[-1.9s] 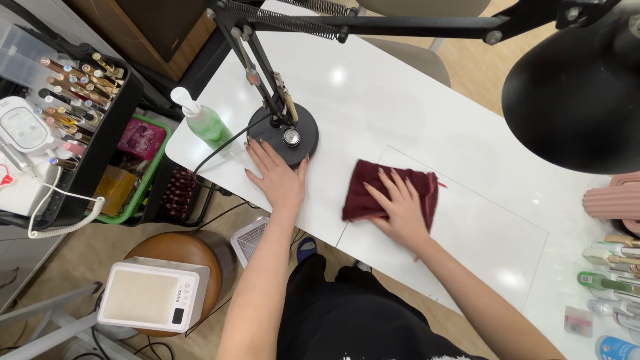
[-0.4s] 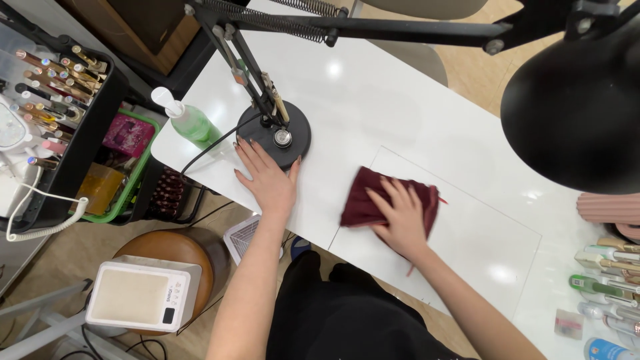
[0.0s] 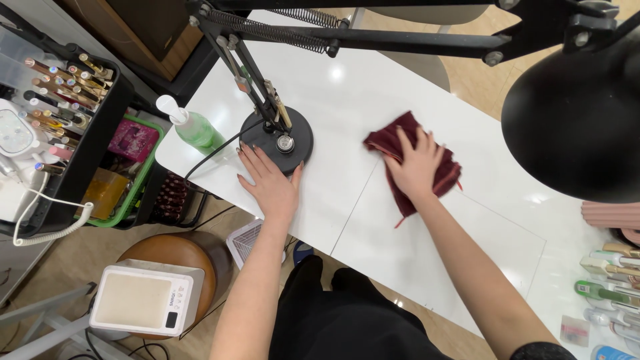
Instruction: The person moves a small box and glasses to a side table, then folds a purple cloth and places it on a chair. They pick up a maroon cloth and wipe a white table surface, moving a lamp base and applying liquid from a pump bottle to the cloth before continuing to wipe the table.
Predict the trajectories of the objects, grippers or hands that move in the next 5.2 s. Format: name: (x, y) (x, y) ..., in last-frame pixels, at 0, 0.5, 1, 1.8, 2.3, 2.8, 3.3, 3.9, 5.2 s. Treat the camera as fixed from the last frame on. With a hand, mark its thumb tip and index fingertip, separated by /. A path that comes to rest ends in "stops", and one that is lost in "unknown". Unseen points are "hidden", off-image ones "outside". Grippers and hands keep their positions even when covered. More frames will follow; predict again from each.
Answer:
maroon cloth: (412, 163) (379, 185) (365, 190) (366, 183) (365, 167) (368, 159) (360, 194) (358, 174) (390, 157)
right hand: (385, 158)/(398, 130) (365, 199)/(354, 169) (348, 212)/(339, 181) (333, 194)/(340, 163) (331, 171)/(344, 143) (337, 162)/(349, 134) (331, 207)/(340, 176) (327, 181)/(337, 152) (362, 146)/(379, 126)

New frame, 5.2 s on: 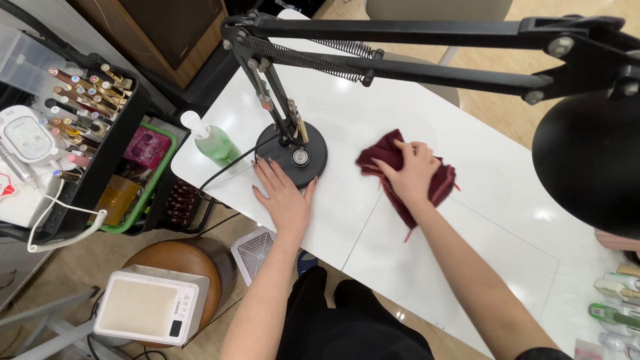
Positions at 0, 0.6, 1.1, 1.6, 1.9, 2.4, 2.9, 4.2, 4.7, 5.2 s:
maroon cloth: (406, 175) (400, 202) (382, 209) (373, 192) (372, 190) (371, 189) (370, 190) (362, 207) (354, 218) (418, 201)
left hand: (317, 180)/(273, 163) (316, 180)/(273, 163) (296, 191)/(286, 181) (291, 91)/(243, 37) (291, 79)/(278, 64) (287, 69)/(271, 65) (285, 67)/(268, 63) (280, 137)/(221, 102) (302, 191)/(282, 172) (310, 184)/(274, 168)
right hand: (378, 163)/(396, 144) (370, 198)/(383, 171) (352, 210)/(363, 184) (342, 188)/(356, 165) (341, 188)/(356, 164) (341, 186)/(356, 163) (341, 186)/(355, 163) (331, 211)/(340, 184) (322, 223)/(329, 192) (390, 182)/(410, 167)

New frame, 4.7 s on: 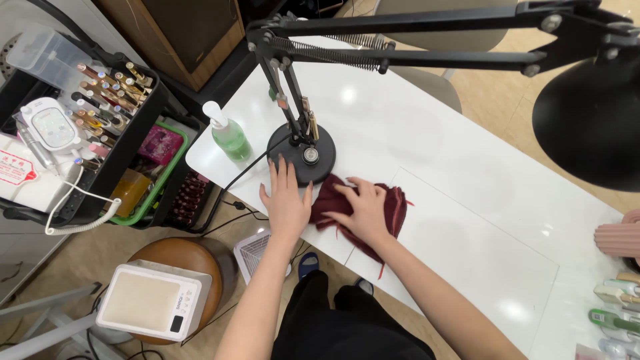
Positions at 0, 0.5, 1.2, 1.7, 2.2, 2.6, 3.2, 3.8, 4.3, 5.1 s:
maroon cloth: (358, 211) (419, 198) (432, 174) (406, 207) (397, 191) (432, 203) (403, 237) (386, 229) (322, 217) (294, 218)
left hand: (310, 182)/(292, 164) (317, 178)/(284, 161) (320, 177)/(285, 160) (320, 178)/(286, 161) (320, 179)/(286, 161) (320, 179)/(286, 162) (321, 180)/(288, 162) (321, 180)/(287, 161) (273, 193)/(262, 182) (296, 216)/(273, 194)
right hand: (327, 215)/(335, 186) (393, 179)/(413, 166) (409, 154)/(428, 141) (381, 213)/(388, 181) (371, 192)/(379, 162) (408, 198)/(419, 168) (380, 246)/(378, 213) (361, 241)/(359, 208) (290, 230)/(286, 199) (300, 243)/(288, 208)

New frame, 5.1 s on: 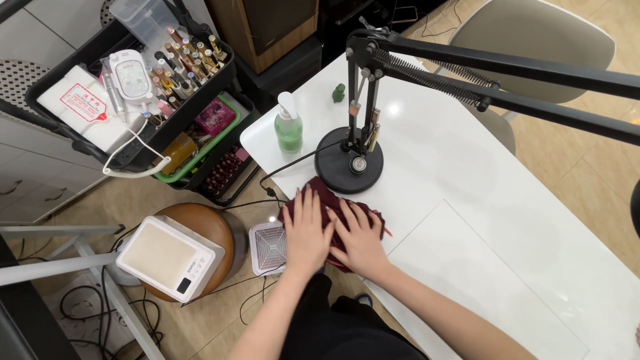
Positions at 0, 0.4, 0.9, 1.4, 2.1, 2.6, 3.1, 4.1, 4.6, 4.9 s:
maroon cloth: (331, 222) (316, 208) (338, 237) (317, 212) (400, 272) (417, 277) (424, 215) (422, 175) (417, 199) (416, 166)
left hand: (334, 221)/(317, 194) (319, 205)/(300, 184) (346, 233)/(328, 207) (321, 203)/(305, 181) (430, 265)/(409, 237) (380, 234)/(367, 213) (365, 187)/(329, 159) (362, 185)/(324, 156) stops
right hand: (330, 247)/(328, 211) (316, 233)/(314, 199) (341, 257)/(341, 224) (320, 233)/(321, 201) (419, 291)/(424, 263) (378, 280)/(402, 241) (396, 209)/(418, 178) (400, 164)/(422, 140) (394, 190)/(410, 166) (395, 158)/(410, 132)

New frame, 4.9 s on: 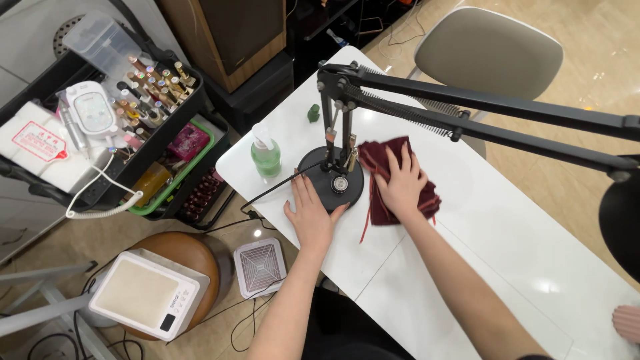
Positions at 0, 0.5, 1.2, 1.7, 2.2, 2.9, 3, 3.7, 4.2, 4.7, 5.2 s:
maroon cloth: (397, 181) (395, 168) (390, 154) (391, 192) (390, 153) (386, 154) (386, 148) (398, 195) (396, 239) (398, 247) (402, 246)
green pump bottle: (265, 156) (265, 156) (265, 156) (265, 156) (265, 156) (265, 156) (265, 156) (265, 156) (265, 156) (266, 153) (234, 196)
left hand: (346, 206)/(306, 178) (346, 206)/(305, 177) (345, 206)/(305, 176) (345, 206)/(304, 178) (346, 207)/(305, 178) (346, 206)/(305, 177) (347, 206)/(305, 177) (318, 229)/(303, 205) (280, 172)/(239, 146) (287, 162)/(262, 146) (259, 206)/(225, 196)
right hand: (376, 175)/(388, 149) (374, 165)/(382, 140) (368, 150)/(377, 127) (370, 184)/(381, 161) (370, 149)/(381, 126) (365, 148)/(370, 123) (366, 138)/(371, 118) (381, 190)/(387, 166) (377, 231)/(385, 208) (372, 235)/(393, 206) (378, 241)/(391, 212)

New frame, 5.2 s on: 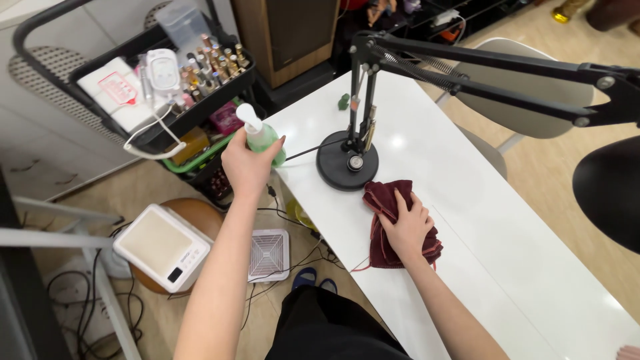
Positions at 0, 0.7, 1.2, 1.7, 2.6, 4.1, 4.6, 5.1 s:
maroon cloth: (401, 224) (383, 247) (353, 257) (288, 224) (287, 109) (283, 120) (276, 126) (277, 128)
green pump bottle: (263, 140) (252, 205) (247, 204) (207, 190) (203, 151) (217, 143) stops
left hand: (283, 140)/(258, 129) (274, 211)/(243, 198) (266, 212)/(236, 197) (212, 195)/(187, 179) (202, 150)/(182, 134) (218, 134)/(199, 125) stops
right hand: (380, 216)/(396, 192) (367, 240)/(371, 216) (339, 247)/(344, 225) (285, 208)/(292, 194) (277, 91)/(295, 85) (276, 111)/(277, 89) (272, 121)/(266, 95) (273, 122)/(267, 98)

